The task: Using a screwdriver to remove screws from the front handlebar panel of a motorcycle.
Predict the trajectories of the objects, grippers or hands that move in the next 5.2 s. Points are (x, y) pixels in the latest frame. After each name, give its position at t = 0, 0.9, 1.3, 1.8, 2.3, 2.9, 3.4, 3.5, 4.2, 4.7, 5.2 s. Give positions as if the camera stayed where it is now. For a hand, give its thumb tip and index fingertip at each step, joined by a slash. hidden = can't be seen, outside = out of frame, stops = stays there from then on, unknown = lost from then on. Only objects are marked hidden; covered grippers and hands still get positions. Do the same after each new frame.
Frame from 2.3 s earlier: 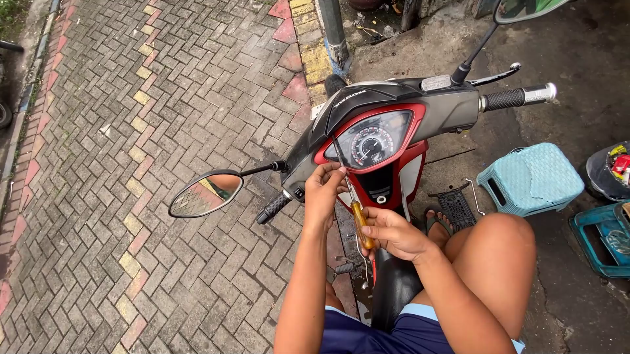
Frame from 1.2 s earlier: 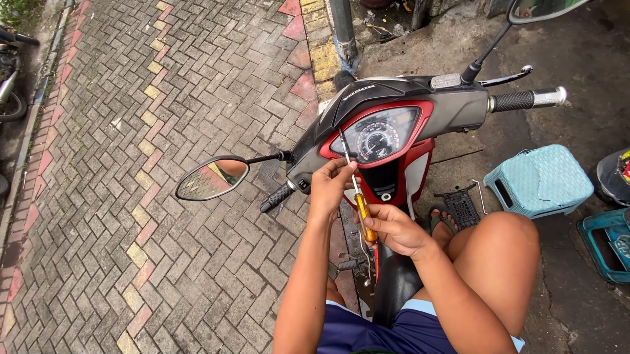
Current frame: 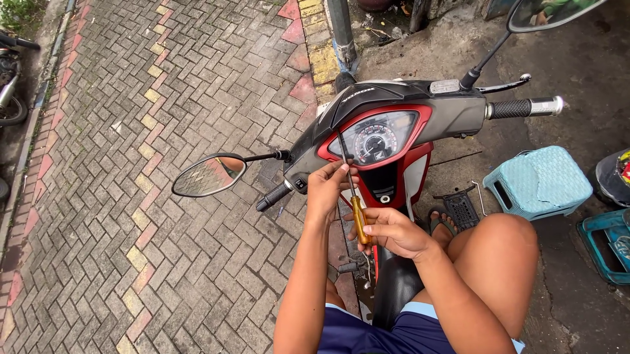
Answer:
yellow-handled screwdriver: (354, 193) (358, 192) (361, 192) (357, 193) (362, 198) (365, 196) (367, 195) (367, 193) (372, 191) stops
motorcycle handlebar with red-trimmed speedometer panel: (374, 135) (374, 135) (377, 134) (378, 135) (378, 137) (379, 139) (383, 140) stops
left hand: (346, 166)/(349, 161) (339, 143)/(332, 139) (337, 133)/(336, 131) (337, 132)/(337, 131) (340, 125)/(337, 131) (340, 125)/(338, 129) (344, 125)/(343, 130) (345, 125)/(344, 130) (346, 121)/(344, 125) (348, 122)/(347, 127) (352, 117)/(349, 124)
right hand: (363, 229)/(349, 223) (357, 228)/(352, 223) (370, 220)/(352, 217) (363, 215)/(354, 211) (363, 221)/(358, 215) (367, 220)/(362, 215) (368, 219)/(362, 213) (368, 218)/(363, 213) (373, 216)/(369, 211) stops

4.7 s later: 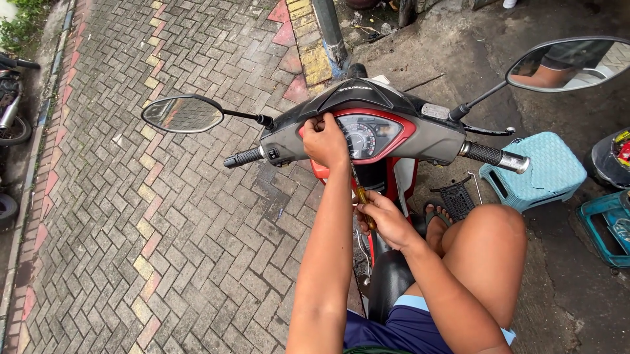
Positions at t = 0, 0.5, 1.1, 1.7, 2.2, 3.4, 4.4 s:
motorcycle handlebar with red-trimmed speedometer panel: (361, 133) (363, 134) (358, 134) (358, 135) (354, 131) (349, 128) (350, 127)
left hand: (326, 118)/(326, 123) (329, 114)/(327, 120) (298, 118)/(293, 110) (258, 144)/(253, 138) (279, 197)/(267, 188) (315, 165)/(317, 161) (316, 157)/(322, 156)

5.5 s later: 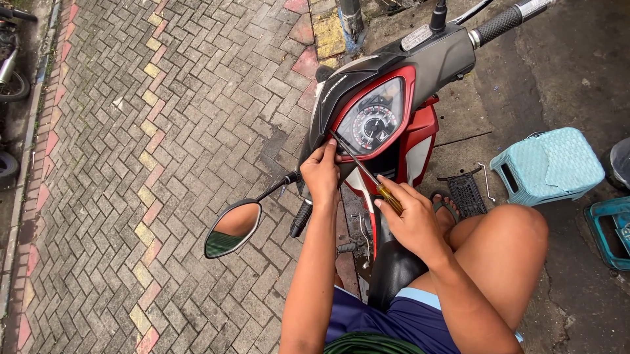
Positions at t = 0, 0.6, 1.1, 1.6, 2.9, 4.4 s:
yellow-handled screwdriver: (370, 176) (371, 177) (370, 178) (372, 178) (381, 172) (384, 170)
right hand: (380, 200)/(378, 176) (380, 197)/(382, 179) (381, 191)/(379, 181) (382, 196)/(384, 182) (396, 191)/(398, 179) (398, 189)/(401, 177)

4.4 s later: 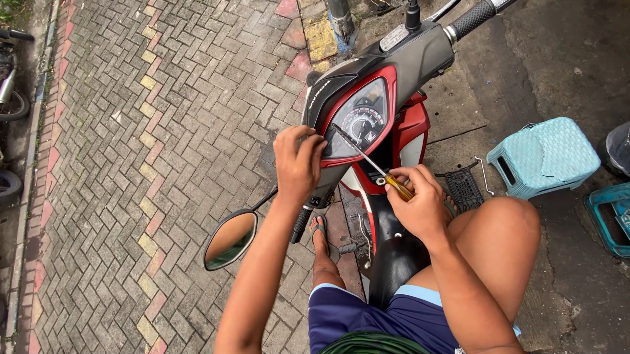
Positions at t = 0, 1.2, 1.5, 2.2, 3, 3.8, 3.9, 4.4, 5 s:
yellow-handled screwdriver: (376, 167) (384, 168) (377, 177) (392, 180) (393, 150) (381, 142) (381, 142) (387, 136) (400, 122)
left hand: (323, 142)/(321, 139) (380, 189)/(377, 183) (379, 192)/(377, 185) (366, 189)/(373, 206) (344, 104)/(343, 90) (343, 107)/(344, 89) (343, 107)/(343, 90) (342, 108)/(345, 93) (347, 110)/(349, 98)
right hand: (391, 185)/(393, 173) (390, 187)/(390, 179) (394, 187)/(391, 182) (400, 190)/(398, 191) (402, 175)/(402, 170) (392, 163)/(391, 155) (392, 162)/(390, 155) (398, 156)/(400, 143) (424, 133)/(413, 123)

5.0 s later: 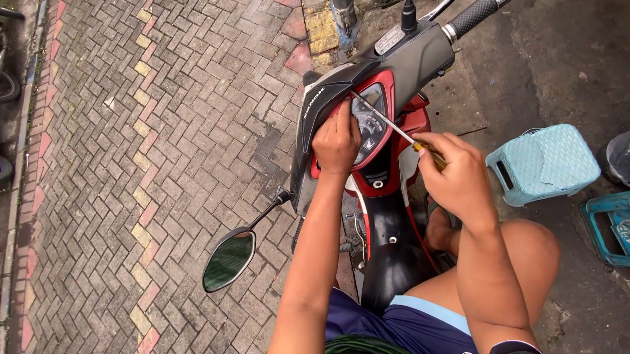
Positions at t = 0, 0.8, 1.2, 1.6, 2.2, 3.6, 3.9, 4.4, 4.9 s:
yellow-handled screwdriver: (401, 133) (400, 133) (398, 137) (399, 144) (388, 159) (390, 161) (385, 158) (406, 160) (409, 157)
left hand: (346, 114)/(349, 101) (307, 157)/(299, 149) (306, 152)/(295, 145) (304, 146)/(296, 139) (308, 123)/(296, 114) (369, 126)/(371, 127) (372, 129)/(374, 131) (376, 131)/(374, 133) (377, 134)/(375, 134)
right hand: (425, 146)/(414, 134) (423, 148)/(412, 137) (420, 152)/(408, 139) (422, 166)/(407, 149) (393, 182)/(381, 156) (397, 177)/(379, 180) (386, 180)/(375, 181) (409, 172)/(398, 166) (415, 162)/(393, 150)

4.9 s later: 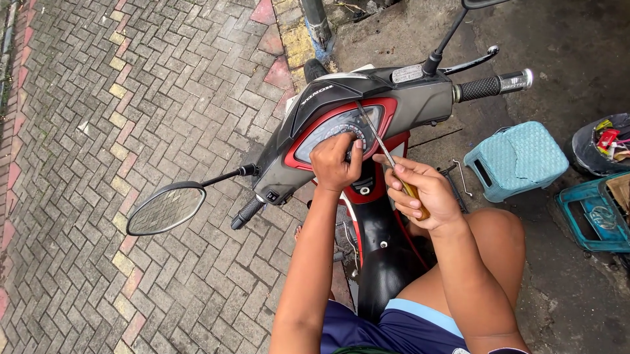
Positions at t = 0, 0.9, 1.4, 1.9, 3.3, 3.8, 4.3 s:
right hand: (397, 166)/(375, 156) (386, 173)/(377, 155) (386, 178)/(382, 155) (400, 178)/(385, 163) (392, 178)/(384, 168) (396, 175)/(381, 173) (395, 173)/(380, 170)

